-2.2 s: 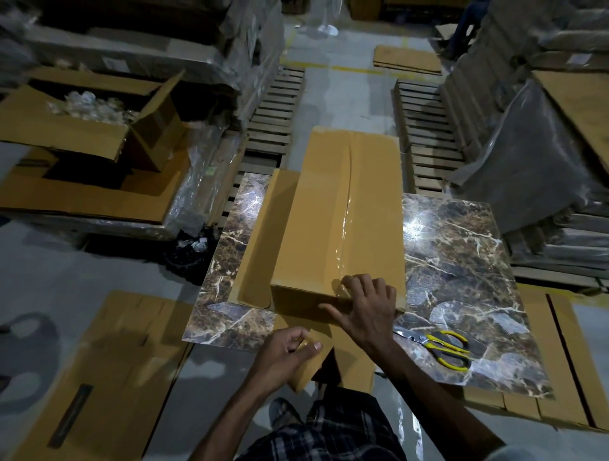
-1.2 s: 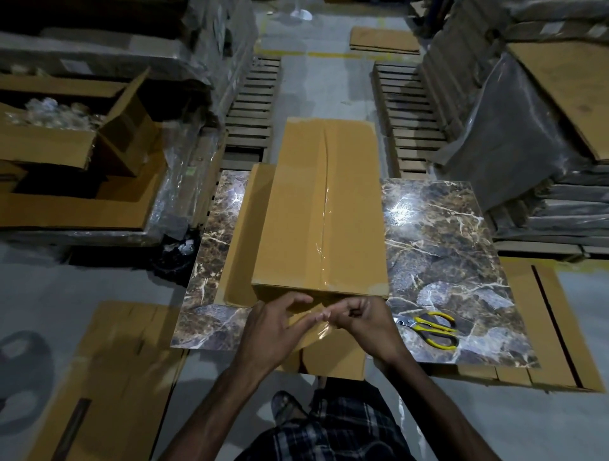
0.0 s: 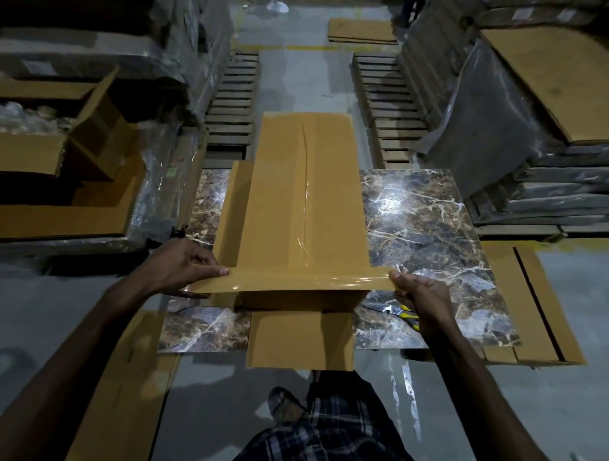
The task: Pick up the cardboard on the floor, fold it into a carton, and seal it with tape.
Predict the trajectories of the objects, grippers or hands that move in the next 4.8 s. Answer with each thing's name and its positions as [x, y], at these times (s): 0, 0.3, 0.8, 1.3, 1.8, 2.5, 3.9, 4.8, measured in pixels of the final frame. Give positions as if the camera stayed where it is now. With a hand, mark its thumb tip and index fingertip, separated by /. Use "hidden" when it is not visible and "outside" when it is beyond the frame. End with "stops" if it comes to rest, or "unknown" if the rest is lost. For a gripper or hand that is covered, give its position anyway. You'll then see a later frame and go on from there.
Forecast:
brown cardboard carton: [304, 205] [304, 205] [304, 205] [304, 205] [330, 206] [335, 208] stops
brown tape roll: [195, 288] [198, 286] [200, 286] [207, 288] [273, 306] [292, 308] [291, 310] [287, 311]
yellow-handled scissors: [398, 312] [398, 312] [398, 312] [398, 312] [398, 312] hidden [434, 329] [323, 343]
left hand: [223, 266]/[223, 273] [226, 268]/[220, 273] [226, 269]/[223, 276] [236, 272]/[236, 276] [294, 290]/[293, 299] [309, 290]/[306, 299] [305, 294]/[305, 295] [300, 293]/[302, 298]
right hand: [393, 274]/[393, 277] [385, 276]/[387, 280] [378, 279]/[378, 282] [374, 280]/[372, 283] [430, 264]/[436, 267] [405, 264]/[419, 246] [438, 349]/[457, 361] [311, 353]/[333, 377]

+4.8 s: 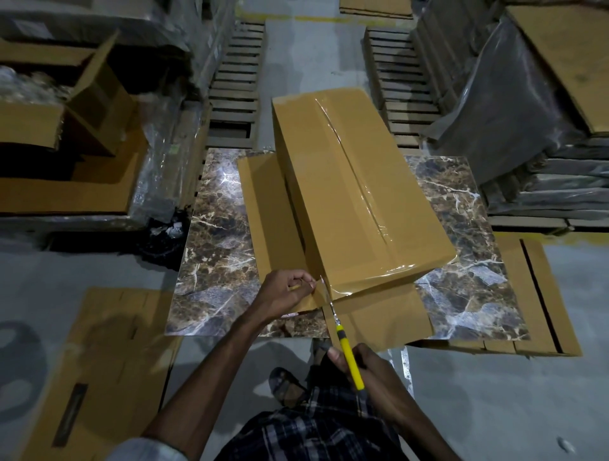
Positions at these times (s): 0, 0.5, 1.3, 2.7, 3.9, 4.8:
brown tape roll: [300, 300] [299, 300] [287, 324] [379, 338] [509, 265] [512, 269]
yellow-handled scissors: [343, 337] [341, 330] [370, 353] [427, 349] [514, 297] [534, 306]
left hand: [314, 282]/[316, 287] [318, 284]/[315, 288] [301, 314]/[300, 312] [397, 306]/[375, 324] [506, 263]/[485, 258] [344, 271]/[325, 259]
right hand: [329, 347]/[347, 369] [330, 340]/[356, 361] [364, 354]/[398, 372] [435, 365]/[437, 349] [508, 307]/[516, 310] [463, 252]/[457, 233]

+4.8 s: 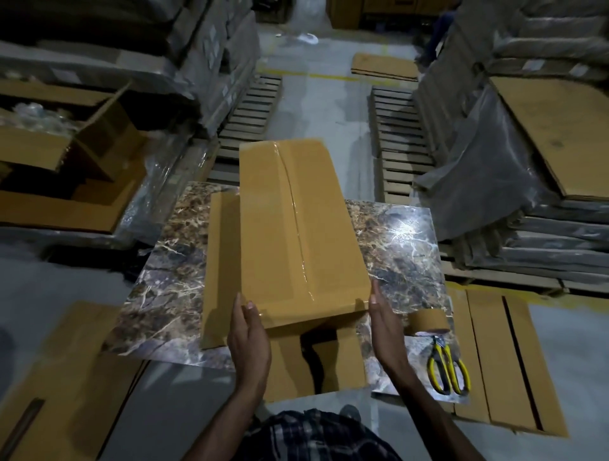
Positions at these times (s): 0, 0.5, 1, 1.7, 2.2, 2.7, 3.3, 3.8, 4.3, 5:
brown cardboard carton: [296, 231] [295, 230] [294, 227] [296, 226] [295, 226] [295, 227] [294, 220] stops
left hand: [249, 304]/[240, 291] [279, 315]/[277, 311] [302, 313]/[303, 305] [251, 318]/[250, 310] [244, 324]/[247, 305] [243, 328]/[235, 314] [253, 321]/[246, 312] [245, 322]/[248, 289] [244, 311]/[262, 292] [256, 307]/[257, 293]
right hand: [371, 298]/[375, 279] [351, 309]/[349, 302] [336, 311]/[338, 305] [367, 307]/[371, 303] [371, 308]/[368, 299] [377, 307]/[376, 291] [365, 309]/[368, 290] [375, 295]/[359, 272] [377, 293]/[353, 274] [369, 290]/[355, 274]

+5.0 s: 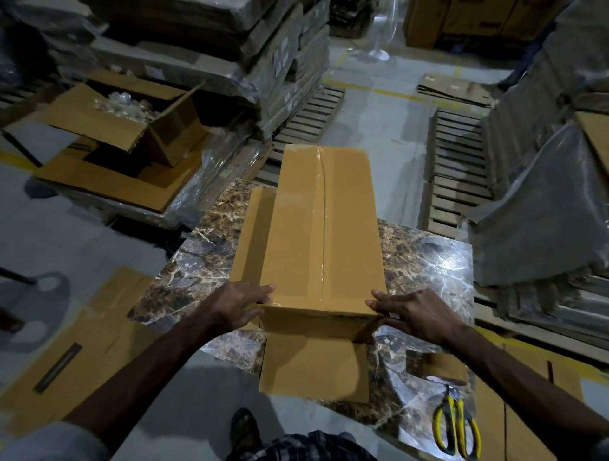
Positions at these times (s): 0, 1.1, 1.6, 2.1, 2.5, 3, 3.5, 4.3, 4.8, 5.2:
brown cardboard carton: [324, 230] [323, 243] [285, 238] [260, 243] [263, 241] [316, 248] stops
brown tape roll: [443, 368] [443, 368] [443, 368] [443, 368] [443, 368] [443, 368] [443, 368] [448, 374] [410, 409] [299, 394]
yellow-handled scissors: [454, 420] [454, 420] [454, 420] [454, 420] [454, 420] [454, 420] [454, 420] [449, 405] [450, 443] [343, 417]
left hand: [263, 309]/[267, 295] [293, 195]/[287, 201] unknown
right hand: [379, 318]/[368, 299] [347, 200]/[363, 215] [269, 182]/[290, 174] [256, 218]/[271, 200] [248, 245]/[298, 258] [344, 236]/[367, 235] [392, 293]/[398, 291] [440, 402]/[455, 410] [442, 420]/[446, 422] [329, 398]/[334, 384]

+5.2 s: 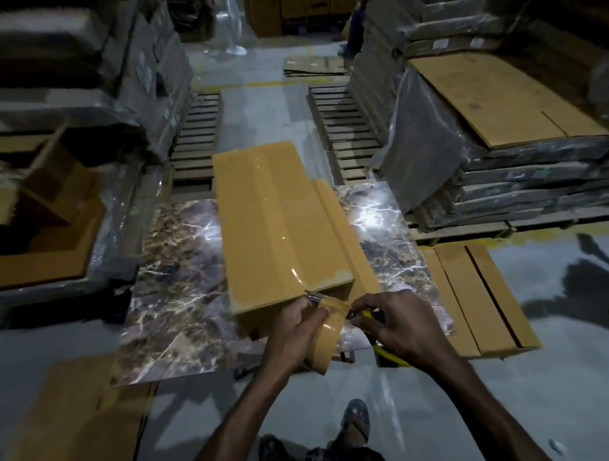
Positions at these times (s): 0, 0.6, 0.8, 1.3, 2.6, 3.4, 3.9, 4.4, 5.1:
brown tape roll: [324, 335] [267, 369] [269, 363] [293, 337] [290, 354] [284, 339] [257, 336] [208, 328] [192, 328]
yellow-handled scissors: [366, 323] [293, 334] [297, 327] [350, 281] [396, 324] stops
left hand: [328, 304]/[327, 307] [266, 323]/[263, 340] [271, 321]/[268, 333] [300, 297]/[298, 305] [301, 301]/[299, 321] [309, 334]/[292, 312] [285, 329]/[268, 279] [245, 318]/[242, 306] [216, 311]/[213, 311]
right hand: [351, 317]/[349, 307] [290, 343]/[295, 334] [302, 343]/[305, 335] [352, 293]/[350, 287] [304, 311]/[298, 302] [291, 308]/[293, 309] [304, 298]/[305, 299] [342, 274]/[342, 276] [356, 267]/[360, 274]

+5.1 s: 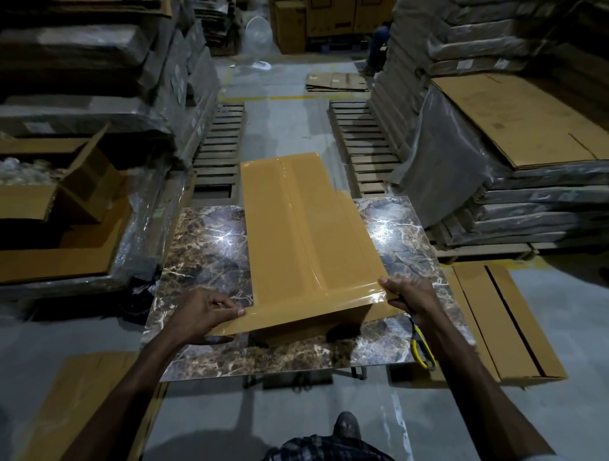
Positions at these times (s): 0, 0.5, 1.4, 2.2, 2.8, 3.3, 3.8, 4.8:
brown cardboard carton: [303, 238] [303, 238] [303, 238] [303, 238] [320, 227] [314, 229] [307, 226] [313, 228]
brown tape roll: [217, 330] [218, 331] [222, 334] [229, 335] [275, 329] [275, 330] [276, 330] [280, 327]
yellow-handled scissors: [419, 344] [419, 344] [419, 344] [419, 344] [419, 344] [419, 344] [419, 344] [418, 327]
left hand: [242, 314]/[239, 314] [247, 313]/[240, 314] [250, 314]/[245, 317] [257, 312]/[252, 314] [294, 306]/[292, 310] [286, 306]/[290, 311] [291, 309]/[292, 310] [293, 304]/[292, 312]
right hand: [381, 280]/[385, 287] [379, 281]/[383, 288] [377, 285]/[381, 293] [385, 291]/[387, 290] [346, 292]/[358, 272] [293, 309]/[298, 296] [298, 303]/[299, 299] [412, 343]/[422, 346]

